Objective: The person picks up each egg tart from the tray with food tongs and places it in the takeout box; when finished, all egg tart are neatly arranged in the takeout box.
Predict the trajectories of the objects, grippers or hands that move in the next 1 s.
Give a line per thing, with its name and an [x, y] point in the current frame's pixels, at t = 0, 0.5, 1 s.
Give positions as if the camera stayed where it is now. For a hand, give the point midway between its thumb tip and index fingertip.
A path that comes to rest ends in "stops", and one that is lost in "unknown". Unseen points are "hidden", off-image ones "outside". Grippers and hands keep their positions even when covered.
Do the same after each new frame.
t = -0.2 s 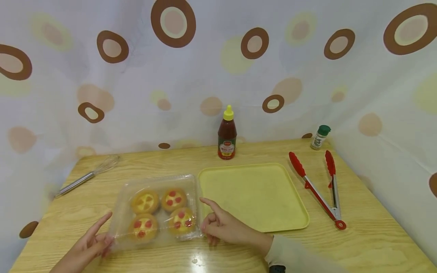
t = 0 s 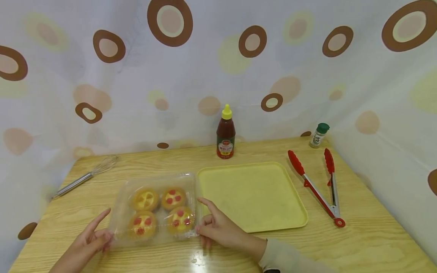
clear plastic takeout box with egg tarts: [155, 209] [157, 196] [158, 197]
left hand: [120, 216] [123, 204] [121, 205]
right hand: [202, 208] [203, 197] [203, 198]

